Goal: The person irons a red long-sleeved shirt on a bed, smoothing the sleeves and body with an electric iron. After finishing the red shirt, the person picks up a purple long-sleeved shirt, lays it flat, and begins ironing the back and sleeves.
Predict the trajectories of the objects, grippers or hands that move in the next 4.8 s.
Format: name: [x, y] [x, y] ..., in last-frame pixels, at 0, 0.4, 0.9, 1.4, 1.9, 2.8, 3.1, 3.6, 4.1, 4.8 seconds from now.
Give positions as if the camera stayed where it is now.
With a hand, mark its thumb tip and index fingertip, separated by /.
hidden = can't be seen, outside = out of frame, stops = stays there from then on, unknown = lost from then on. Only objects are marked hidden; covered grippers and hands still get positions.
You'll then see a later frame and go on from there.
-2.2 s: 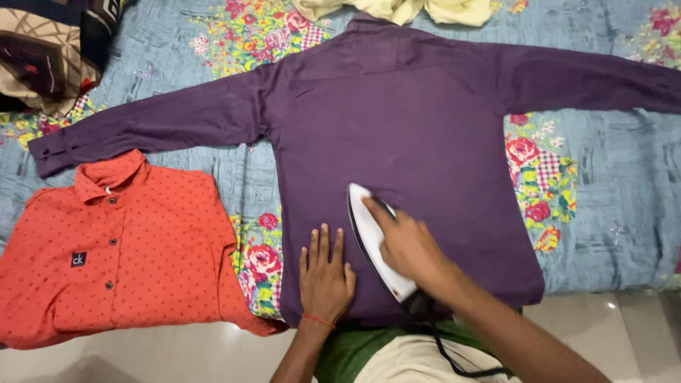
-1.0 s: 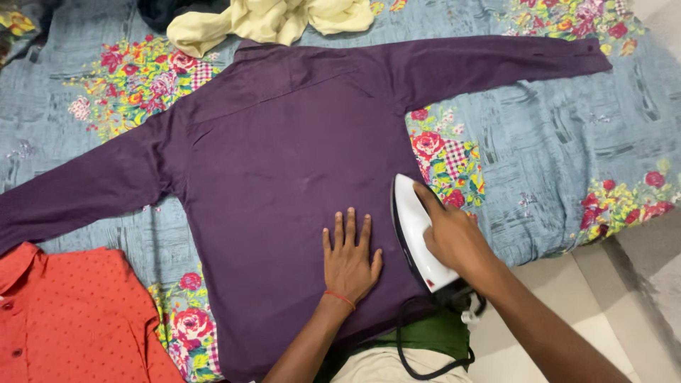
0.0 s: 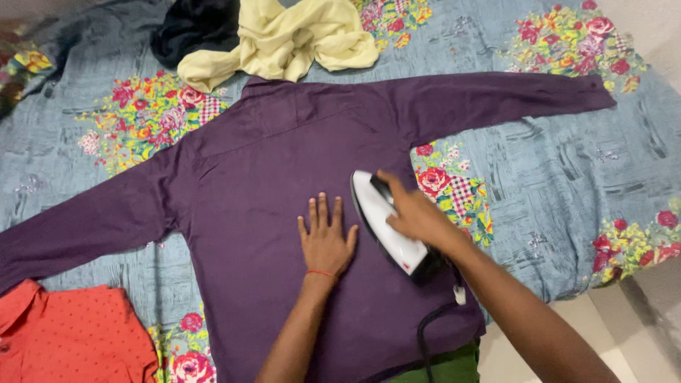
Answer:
white and black electric iron: [392, 224] [358, 214] [332, 225] [302, 249] [274, 261] [268, 213] [292, 202] [342, 180] [375, 172] [372, 164]
left hand: [355, 228]/[337, 199] [340, 237]/[317, 209] [303, 229]/[287, 203] [253, 242]/[224, 221] [223, 261]/[196, 240] [256, 238]/[238, 212] [258, 232]/[239, 207] [322, 214]/[307, 182] [350, 207]/[337, 178] [336, 184]/[322, 159]
right hand: [390, 217]/[383, 170] [355, 205]/[349, 161] [329, 218]/[322, 171] [300, 243]/[278, 199] [271, 256]/[245, 211] [264, 200]/[244, 162] [291, 188]/[263, 153] [342, 167]/[321, 130] [378, 155]/[361, 120] [377, 155]/[353, 118]

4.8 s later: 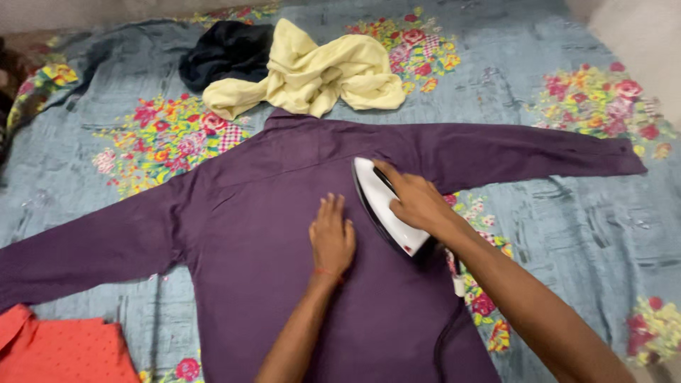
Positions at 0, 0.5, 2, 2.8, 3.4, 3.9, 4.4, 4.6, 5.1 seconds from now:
white and black electric iron: [392, 207] [316, 177] [243, 193] [178, 228] [144, 222] [121, 230] [93, 271] [66, 259] [38, 271]
left hand: [350, 221]/[339, 195] [279, 192]/[259, 168] [113, 240]/[71, 229] [133, 239]/[103, 217] [98, 232]/[68, 212] [80, 246]/[62, 239] outside outside outside
right hand: [397, 199]/[377, 160] [317, 163]/[298, 129] [232, 178]/[221, 141] [165, 215]/[147, 179] [125, 209]/[105, 170] [101, 216]/[78, 178] [78, 262]/[40, 223] [42, 251]/[3, 212] [17, 264]/outside

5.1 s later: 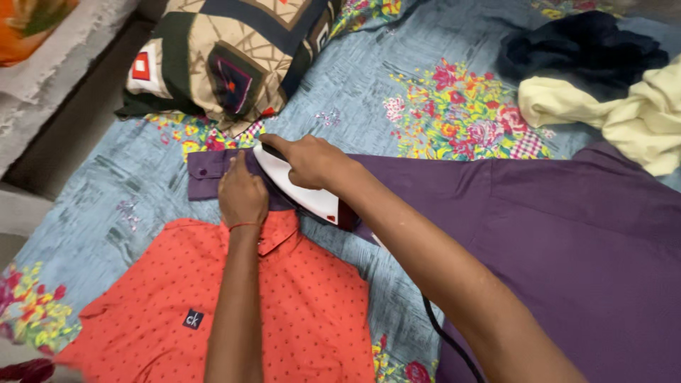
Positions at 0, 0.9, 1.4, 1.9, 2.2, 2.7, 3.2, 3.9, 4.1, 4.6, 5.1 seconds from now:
white and black electric iron: [305, 186] [387, 209] [455, 201] [548, 237] [543, 217] [578, 233] [665, 252] outside outside outside outside
left hand: [253, 177]/[238, 152] [329, 180]/[323, 156] [358, 185]/[344, 155] [439, 208]/[417, 174] [484, 198]/[484, 165] [497, 210]/[473, 175] [582, 231]/[596, 189] [616, 241]/[602, 195] [612, 237]/[603, 191] outside outside
right hand: [296, 171]/[261, 136] [386, 192]/[355, 145] [457, 185]/[437, 136] [555, 215]/[548, 161] [555, 193]/[550, 139] [586, 215]/[583, 159] [680, 235]/outside outside outside outside outside

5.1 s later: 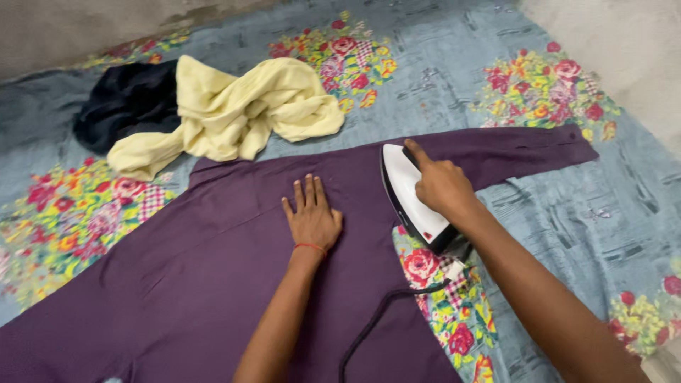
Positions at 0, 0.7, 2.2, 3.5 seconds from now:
white and black electric iron: [420, 196] [441, 183] [533, 162] [509, 190]
left hand: [333, 210]/[314, 177] [386, 191]/[366, 161] [434, 187]/[434, 154] [397, 203]/[392, 169]
right hand: [425, 180]/[410, 137] [448, 168]/[436, 126] [541, 153]/[545, 109] [518, 180]/[509, 133]

